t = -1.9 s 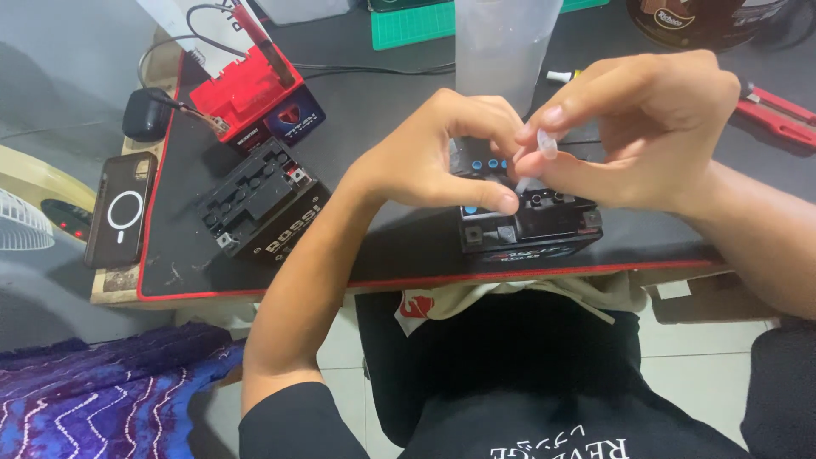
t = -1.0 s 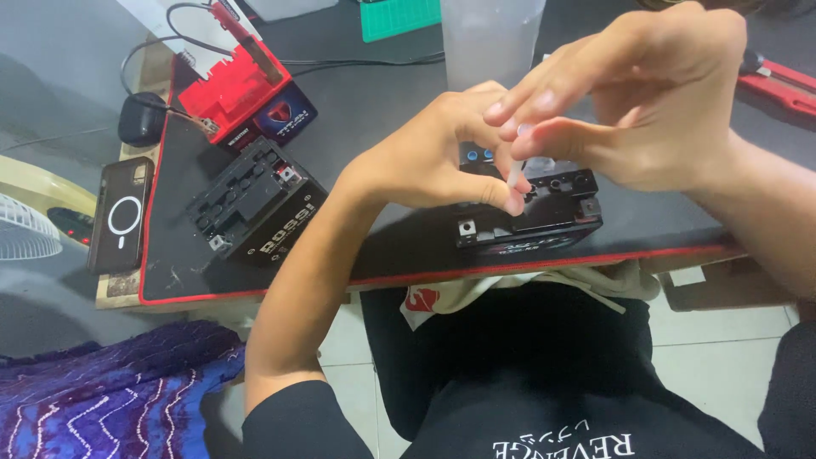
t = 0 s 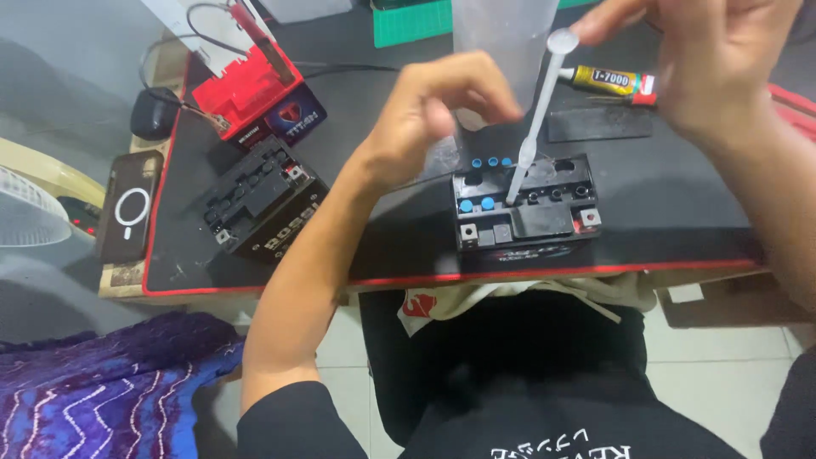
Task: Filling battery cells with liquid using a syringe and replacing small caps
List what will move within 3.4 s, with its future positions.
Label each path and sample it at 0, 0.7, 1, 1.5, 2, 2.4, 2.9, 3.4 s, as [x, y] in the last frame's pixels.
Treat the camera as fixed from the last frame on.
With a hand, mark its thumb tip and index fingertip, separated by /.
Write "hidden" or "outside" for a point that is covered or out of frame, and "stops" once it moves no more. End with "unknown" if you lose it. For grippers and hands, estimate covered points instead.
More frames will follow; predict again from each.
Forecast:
left hand: [442, 126]/[511, 114] [487, 85]/[457, 111] [490, 85]/[457, 114] stops

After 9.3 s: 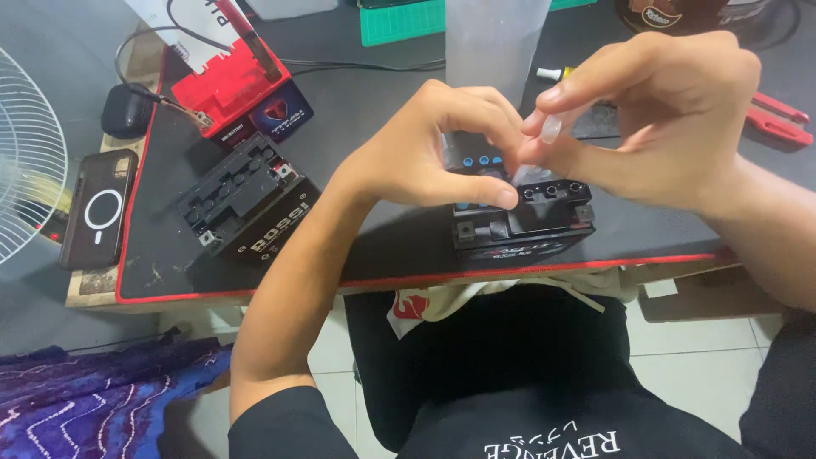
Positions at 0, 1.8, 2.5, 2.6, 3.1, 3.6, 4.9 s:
clear plastic syringe: [538, 150] [530, 141] [510, 147] stops
left hand: [518, 204]/[516, 174] [515, 219]/[526, 189] [512, 136]/[501, 161] [514, 135]/[505, 156] [520, 135]/[516, 146] [517, 139]/[518, 152] [520, 138]/[517, 156]

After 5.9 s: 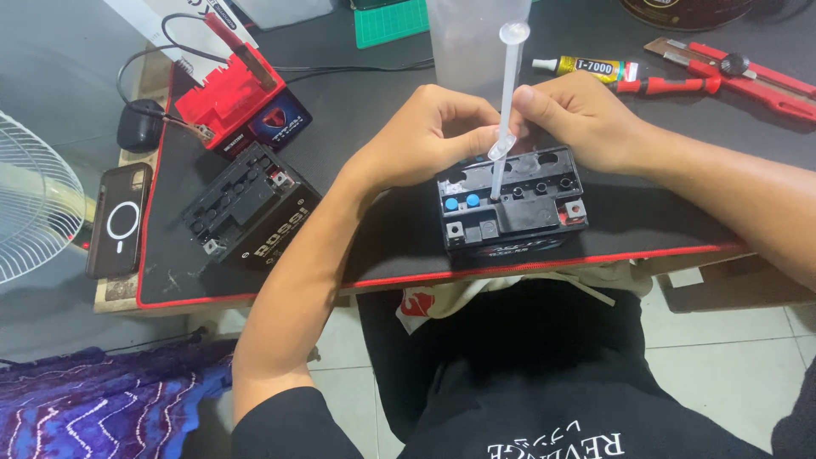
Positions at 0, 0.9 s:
right hand: [517, 94]/[514, 149] [553, 99]/[559, 4]

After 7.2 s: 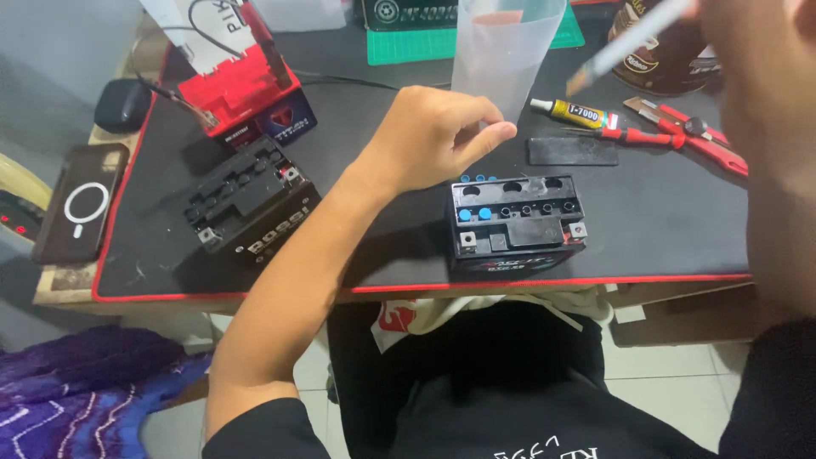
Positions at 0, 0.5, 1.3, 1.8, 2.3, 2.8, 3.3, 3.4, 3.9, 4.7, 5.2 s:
clear plastic syringe: [644, 32] [609, 123] [551, 173] [558, 163] [567, 152] [560, 157] stops
left hand: [507, 131]/[490, 136] [510, 124]/[495, 130] [545, 191]/[545, 167] [550, 201]/[542, 184] [553, 199]/[538, 187] [514, 126]/[540, 126] [502, 98]/[494, 127] [510, 96]/[499, 125] [530, 108]/[517, 135] [429, 91]/[488, 115] [500, 130]/[532, 154]
right hand: outside/[701, 14] [592, 112]/[654, 93] [545, 166]/[581, 154] [548, 161]/[558, 134] [620, 53]/[621, 78] [701, 32]/[682, 62] [589, 103]/[570, 139] [571, 132]/[545, 161] [558, 159]/[516, 189] [554, 172]/[509, 184] [545, 207]/[504, 202]

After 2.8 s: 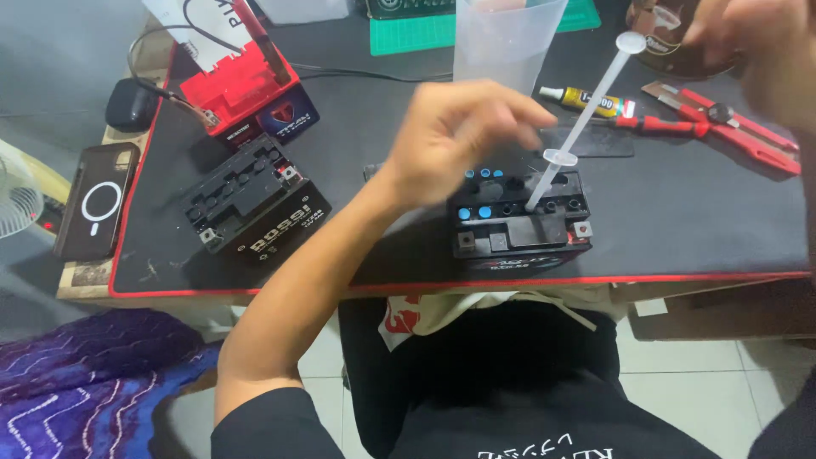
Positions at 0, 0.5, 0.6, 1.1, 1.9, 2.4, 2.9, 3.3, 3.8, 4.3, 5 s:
left hand: [510, 128]/[541, 125] [499, 96]/[494, 124] [508, 94]/[500, 122] [527, 107]/[519, 133] [411, 96]/[485, 114] [492, 134]/[532, 155] [530, 205]/[542, 193] [537, 203]/[538, 193] [536, 202]/[544, 197] stops
right hand: [730, 12]/[708, 46] [600, 95]/[580, 134] [580, 127]/[553, 158] [564, 158]/[521, 188] [557, 173]/[511, 185] [548, 210]/[506, 202] [536, 204]/[514, 196] [533, 206]/[513, 198] [535, 206]/[513, 201] [534, 208]/[511, 198] [534, 210]/[514, 206]

